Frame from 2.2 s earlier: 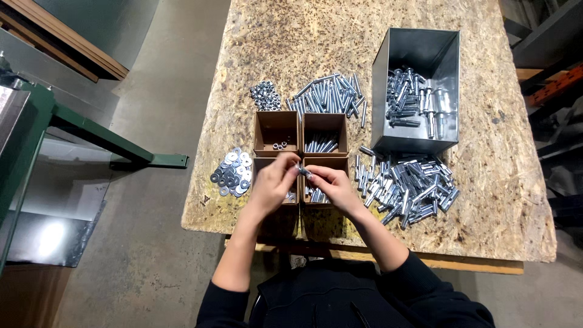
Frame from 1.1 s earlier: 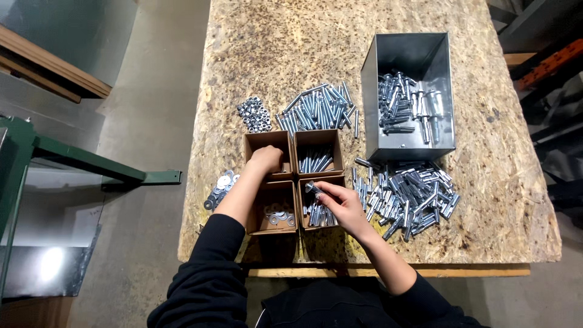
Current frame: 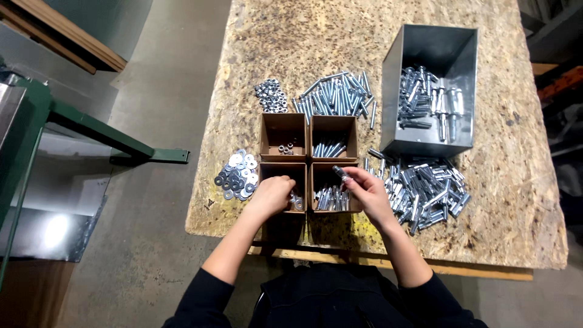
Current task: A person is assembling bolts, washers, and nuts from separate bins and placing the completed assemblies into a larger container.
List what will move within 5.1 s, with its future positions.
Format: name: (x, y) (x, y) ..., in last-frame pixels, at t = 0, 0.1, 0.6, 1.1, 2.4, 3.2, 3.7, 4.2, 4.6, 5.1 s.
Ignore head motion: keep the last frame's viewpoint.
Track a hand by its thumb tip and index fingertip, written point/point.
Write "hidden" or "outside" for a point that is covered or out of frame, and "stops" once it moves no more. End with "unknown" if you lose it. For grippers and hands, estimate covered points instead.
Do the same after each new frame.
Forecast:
steel bolt: (342, 174) (348, 175) (345, 183) (352, 186) hidden hidden hidden hidden hidden hidden
steel bolt: hidden hidden hidden hidden hidden hidden hidden hidden (335, 175) (321, 184)
metal sleeve: hidden hidden hidden hidden hidden hidden hidden hidden (337, 176) (322, 184)
hex nut: hidden hidden hidden hidden hidden hidden hidden hidden (328, 174) (311, 182)
left hand: (290, 196)/(291, 190) (287, 198)/(289, 192) (325, 183)/(326, 170) (339, 176)/(341, 174) (290, 184)/(291, 182) (288, 182)/(290, 178) (288, 180)/(291, 177) (301, 174)/(303, 169) (324, 175)/(328, 164) (310, 180)/(312, 180)
right hand: (346, 182)/(341, 172) (352, 180)/(346, 170) (350, 187)/(343, 177) (358, 194)/(354, 178) (334, 148)/(329, 147) (416, 100)/(412, 101) (408, 133)/(412, 125) (413, 110)/(415, 107) (339, 181)/(336, 173) (326, 190)/(323, 184)

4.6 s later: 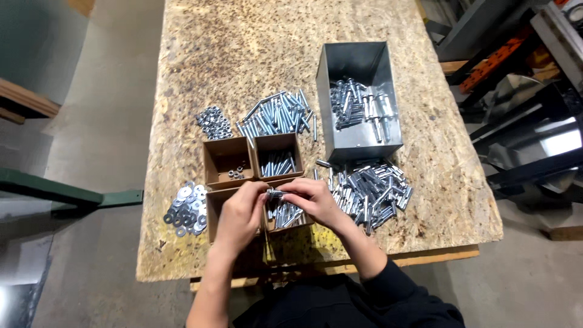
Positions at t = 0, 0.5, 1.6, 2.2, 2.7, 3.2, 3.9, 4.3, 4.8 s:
steel bolt: (277, 193) (267, 204) (265, 199) (258, 202) (260, 199) (273, 189) (266, 194) (275, 192) (286, 188)
metal sleeve: (279, 193) (267, 204) (266, 199) (259, 203) (261, 199) (274, 189) (268, 194) (275, 192) (285, 187)
hex nut: (270, 193) (257, 203) (254, 200) (251, 203) (251, 199) hidden hidden hidden hidden
flat washer: hidden hidden (257, 200) (252, 203) (253, 199) (265, 187) (257, 191) (244, 196) hidden
left hand: (265, 195)/(268, 183) (256, 201)/(259, 201) (245, 199)/(252, 204) (249, 194)/(246, 209) (248, 195)/(249, 197) (231, 166)/(229, 161) (261, 201)/(265, 177) (247, 202)/(249, 189) (244, 222)/(247, 214)
right hand: (282, 198)/(277, 191) (272, 209)/(268, 203) (268, 204)/(261, 198) (260, 208)/(254, 198) (261, 205)/(258, 193) (274, 196)/(272, 184) (268, 200)/(266, 188) (278, 202)/(275, 191) (292, 194)/(287, 187)

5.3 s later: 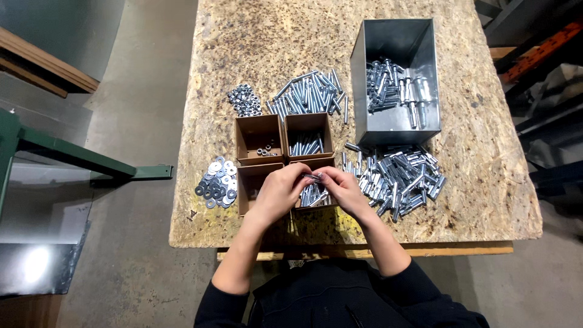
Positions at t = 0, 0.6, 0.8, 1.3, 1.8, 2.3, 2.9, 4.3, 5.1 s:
steel bolt: (315, 177) (358, 159) (354, 161) (311, 128) hidden hidden hidden hidden hidden
steel bolt: (412, 115) (412, 115) (412, 115) (412, 115) (412, 115) hidden hidden (307, 177) (298, 178)
left hand: (310, 180)/(313, 172) (316, 181)/(320, 178) (318, 184)/(319, 179) (263, 178)/(265, 175) (259, 179)/(262, 178) (262, 175)/(264, 173) (254, 181)/(257, 179) (289, 163)/(289, 191) (277, 167)/(282, 182)
right hand: (318, 175)/(308, 173) (363, 163)/(356, 161) (359, 167)/(354, 159) (308, 136)/(310, 130) (308, 139)/(310, 136) (393, 93)/(389, 95) (405, 113)/(414, 107) (315, 182)/(307, 175) (306, 183)/(295, 176)

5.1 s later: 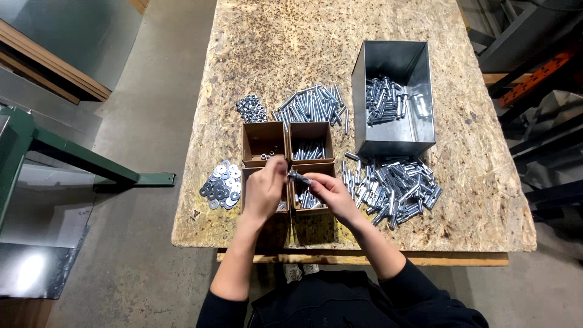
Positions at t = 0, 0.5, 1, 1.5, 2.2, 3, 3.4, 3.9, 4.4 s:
steel bolt: (301, 179) (297, 177) (296, 169) (288, 156) (291, 148) (313, 153) (305, 175) (339, 171) (323, 176)
metal sleeve: (302, 179) (298, 177) (297, 169) (289, 157) (292, 148) (314, 154) (304, 175) (338, 169) (319, 172)
hex nut: (291, 173) (289, 174) (288, 166) (280, 154) hidden hidden hidden hidden hidden
flat washer: (293, 175) (291, 175) hidden hidden (286, 146) (293, 144) hidden hidden hidden
left hand: (282, 166)/(285, 183) (281, 165)/(288, 169) (286, 156)/(287, 162) (280, 141)/(274, 161) (270, 134)/(270, 151) (293, 144)/(299, 131) (287, 173)/(289, 162) (273, 200)/(274, 193) (317, 176)/(317, 169)
right hand: (308, 183)/(297, 177) (301, 179)/(294, 168) (299, 176)/(291, 166) (294, 163)/(288, 154) (297, 156)/(292, 147) (322, 160)/(315, 150) (312, 180)/(302, 172) (346, 176)/(336, 166) (326, 182)/(320, 170)

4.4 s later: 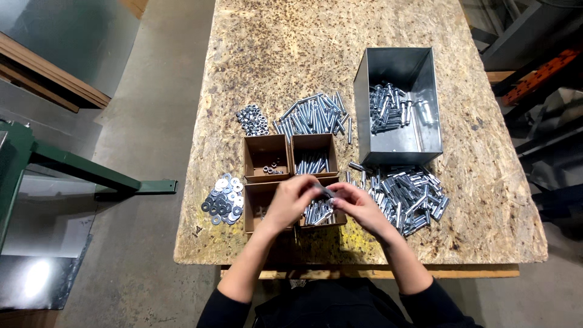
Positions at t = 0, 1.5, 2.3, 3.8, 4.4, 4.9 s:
steel bolt: hidden hidden hidden (357, 147) (313, 203) (309, 203)
metal sleeve: hidden hidden hidden (358, 150) (314, 204) (310, 203)
flat washer: hidden hidden hidden (355, 144) (309, 200) (305, 200)
left hand: (322, 194)/(322, 186) (248, 197)/(250, 197) (252, 193)/(253, 191) (292, 179)/(295, 167) (306, 202)/(308, 197) (299, 202)/(305, 197)
right hand: (331, 200)/(324, 187) (314, 163)/(317, 167) (413, 120)/(414, 119) (362, 156)/(355, 150) (318, 207)/(307, 203) (317, 206)/(305, 201)

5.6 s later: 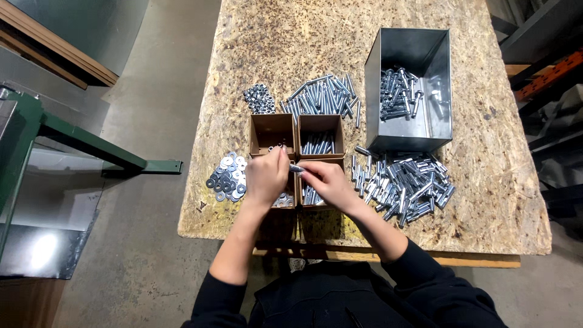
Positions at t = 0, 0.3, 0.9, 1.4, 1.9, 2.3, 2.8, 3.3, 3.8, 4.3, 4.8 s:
steel bolt: (297, 169) (299, 150) (289, 125) (306, 126) (314, 140) (312, 159) (332, 176) (334, 172) (367, 165) hidden hidden
metal sleeve: (298, 169) (301, 150) (290, 125) (307, 126) (315, 141) (312, 159) (331, 175) (322, 162) hidden hidden hidden
hex nut: (290, 167) (291, 147) (282, 122) hidden hidden hidden hidden hidden hidden hidden hidden
flat washer: (298, 155) (294, 148) (297, 135) (300, 123) (308, 137) (292, 157) hidden hidden hidden hidden hidden
left hand: (287, 152)/(288, 165) (291, 124)/(288, 161) (281, 114)/(280, 120) (286, 139)/(277, 135) (294, 125)/(298, 125) (290, 163)/(294, 153) (280, 198)/(283, 187) (315, 162)/(320, 160) (327, 184)/(329, 182) (286, 181)/(286, 176) (277, 185)/(279, 182)
right hand: (301, 176)/(294, 167) (303, 157)/(300, 149) (292, 132)/(289, 123) (307, 133)/(304, 122) (317, 146)/(314, 133) (319, 170)/(314, 158) (338, 183)/(332, 173) (340, 185)/(334, 174) (370, 172)/(367, 164) (323, 144)/(321, 141) (331, 140)/(314, 144)

